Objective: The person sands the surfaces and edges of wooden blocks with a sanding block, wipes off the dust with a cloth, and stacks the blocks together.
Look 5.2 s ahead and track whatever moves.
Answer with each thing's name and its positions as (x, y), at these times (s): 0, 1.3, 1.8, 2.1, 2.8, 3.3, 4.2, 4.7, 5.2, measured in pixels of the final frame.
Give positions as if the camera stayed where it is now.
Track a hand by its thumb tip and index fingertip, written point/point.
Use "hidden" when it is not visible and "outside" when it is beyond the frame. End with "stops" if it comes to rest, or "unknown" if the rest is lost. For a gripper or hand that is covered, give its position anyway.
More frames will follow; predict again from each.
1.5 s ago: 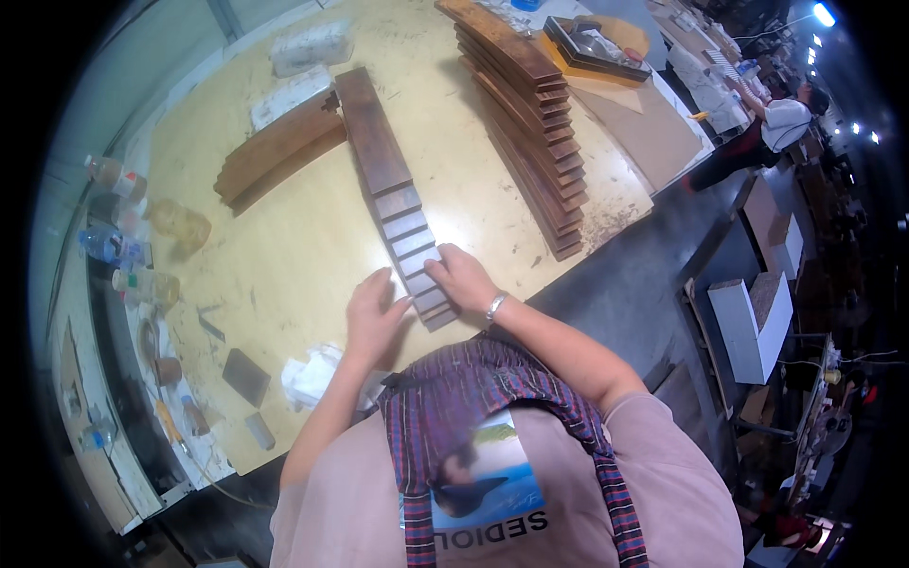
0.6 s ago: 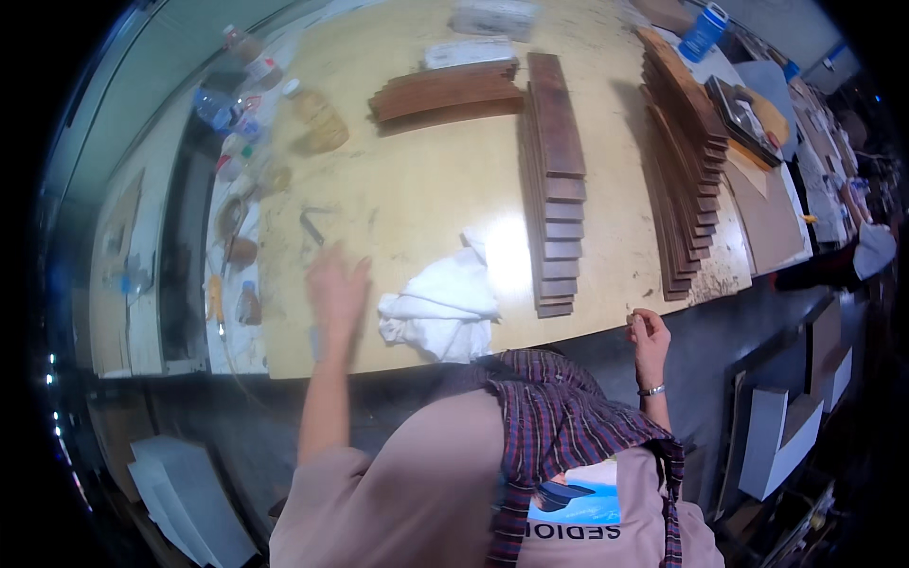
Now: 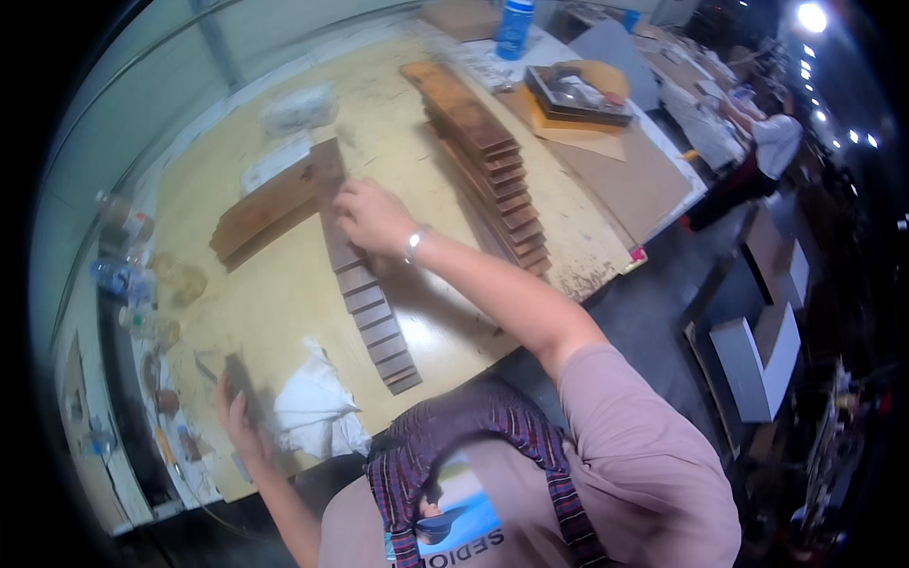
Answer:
dark sanding block: (239, 383) (310, 320) (361, 298) (312, 342) (402, 316) (345, 373) (382, 347) (386, 350) (351, 385)
left hand: (247, 393)/(231, 367) (337, 328)/(312, 299) (393, 311)/(370, 276) (338, 341)/(313, 317) (400, 340)/(397, 313) (360, 392)/(353, 360) (380, 379)/(386, 345) (387, 377)/(395, 347) (369, 405)/(371, 375)
right hand: (348, 216)/(348, 211) (317, 228)/(327, 234) (317, 245)/(330, 246) (318, 242)/(332, 245) (317, 242)/(332, 239) (317, 245)/(332, 239) (321, 262)/(340, 253) stops

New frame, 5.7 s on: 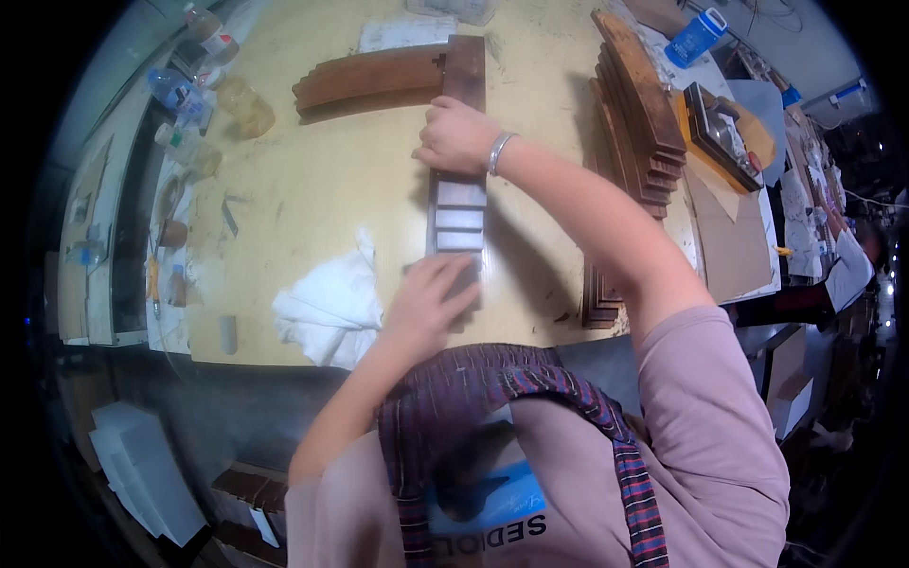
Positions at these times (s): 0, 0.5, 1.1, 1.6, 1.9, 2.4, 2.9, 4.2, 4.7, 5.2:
dark sanding block: (454, 283) (360, 245) (340, 247) (340, 247) (340, 247) (340, 247) (338, 245) (365, 293) (377, 289) (375, 287)
staggered stack of brown wooden slats: (460, 179) (455, 177) (452, 177) (444, 178) (440, 180) (439, 180) (444, 183) (449, 171) (462, 178) (456, 187)
left hand: (440, 314)/(467, 288) (371, 275)/(369, 238) (449, 248)/(431, 225) (445, 246)/(425, 225) (432, 281)/(405, 257) (436, 289)/(416, 268) (350, 264)/(320, 231) (385, 305)/(356, 287) (400, 298)/(366, 282) (399, 295)/(365, 280)
right hand: (418, 152)/(441, 152) (415, 153)/(439, 155) (417, 153)/(437, 153) (411, 154)/(426, 155) (412, 156)/(422, 158) (407, 153)/(424, 155) (412, 155)/(426, 158) (436, 301)/(424, 301) (468, 286)/(433, 293) (436, 206)/(411, 186)

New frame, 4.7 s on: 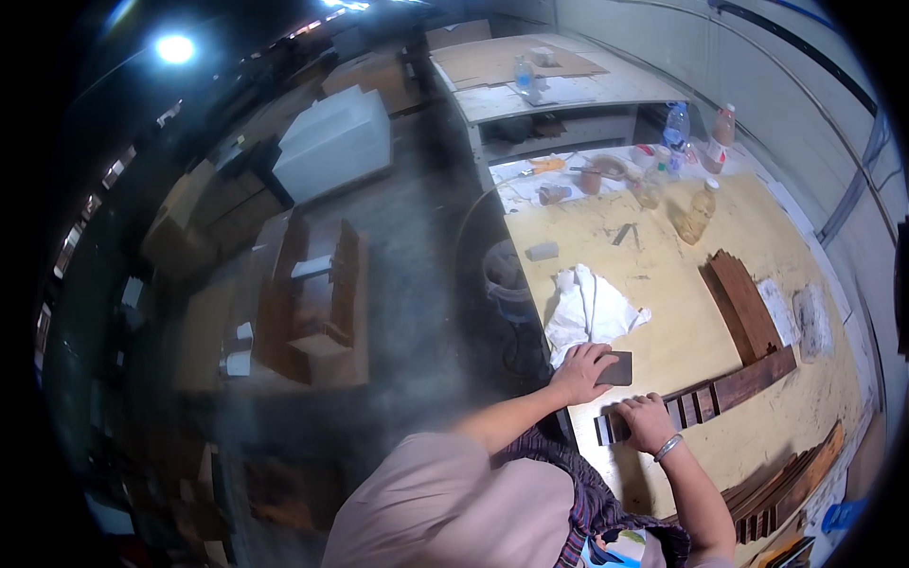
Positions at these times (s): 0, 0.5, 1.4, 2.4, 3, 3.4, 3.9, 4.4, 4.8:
left hand: (606, 388)/(615, 358) (608, 386)/(617, 357) (610, 401)/(637, 376) (659, 424)/(660, 382) (652, 440)/(658, 393) (648, 436)/(660, 390) (650, 435)/(661, 395) (642, 385)/(644, 352) (624, 384)/(632, 346)
right hand: (626, 436)/(617, 411) (685, 390)/(694, 368) (698, 357)/(699, 373) (718, 362)/(729, 355) (720, 355)/(724, 376) (718, 358)/(725, 376) (718, 357)/(725, 376) (718, 349)/(718, 367) (722, 346)/(719, 367)

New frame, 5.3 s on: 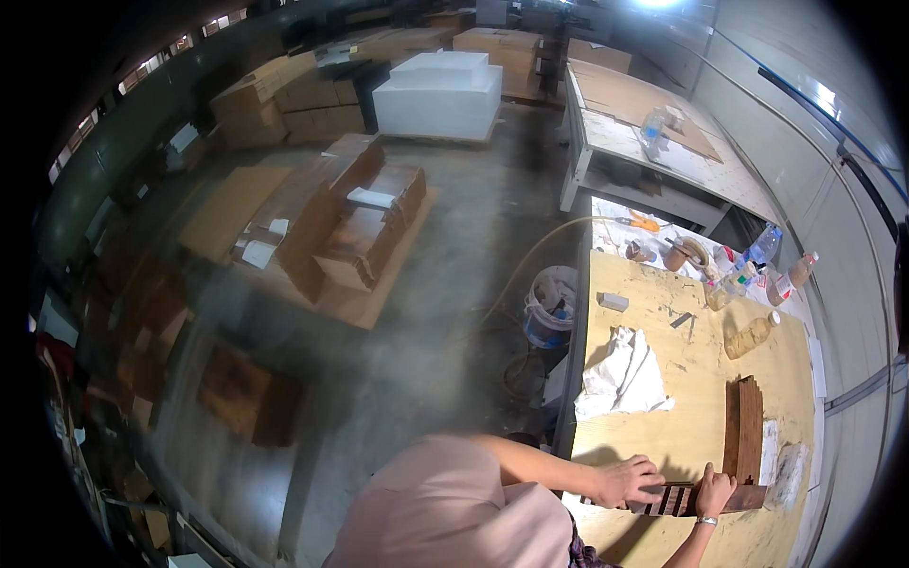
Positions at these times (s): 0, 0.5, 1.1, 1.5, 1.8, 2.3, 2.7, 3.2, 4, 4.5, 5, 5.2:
dark sanding block: (643, 488) (651, 501) (644, 491) (629, 494) (631, 501) (620, 454) (619, 460) (610, 484) (612, 495) (606, 440) (599, 494) (604, 447)
left hand: (622, 514)/(658, 502) (626, 514)/(661, 508) (618, 511)/(654, 503) (605, 508)/(641, 504) (604, 510)/(638, 508) (602, 482)/(635, 469) (602, 483)/(632, 472) (588, 495)/(623, 491) (597, 502)/(623, 500) (594, 464)/(629, 447) (584, 491)/(623, 486) (593, 469)/(627, 457)

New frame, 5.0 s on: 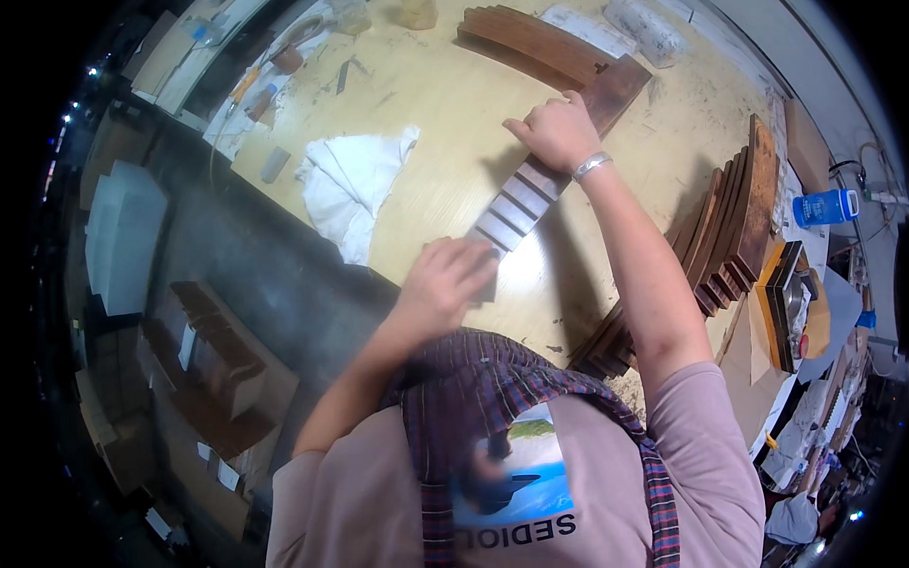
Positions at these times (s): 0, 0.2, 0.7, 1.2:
dark sanding block: (476, 274) (418, 245) (450, 226) (432, 198)
staggered stack of brown wooden slats: (543, 173) (541, 177) (559, 180) (575, 161)
left hand: (461, 291)/(473, 249) (437, 272)/(436, 229) (456, 259)/(455, 211) (527, 263)/(502, 203)
right hand: (509, 122)/(541, 143) (507, 121)/(540, 143) (534, 125)/(562, 139) (550, 109)/(579, 128)

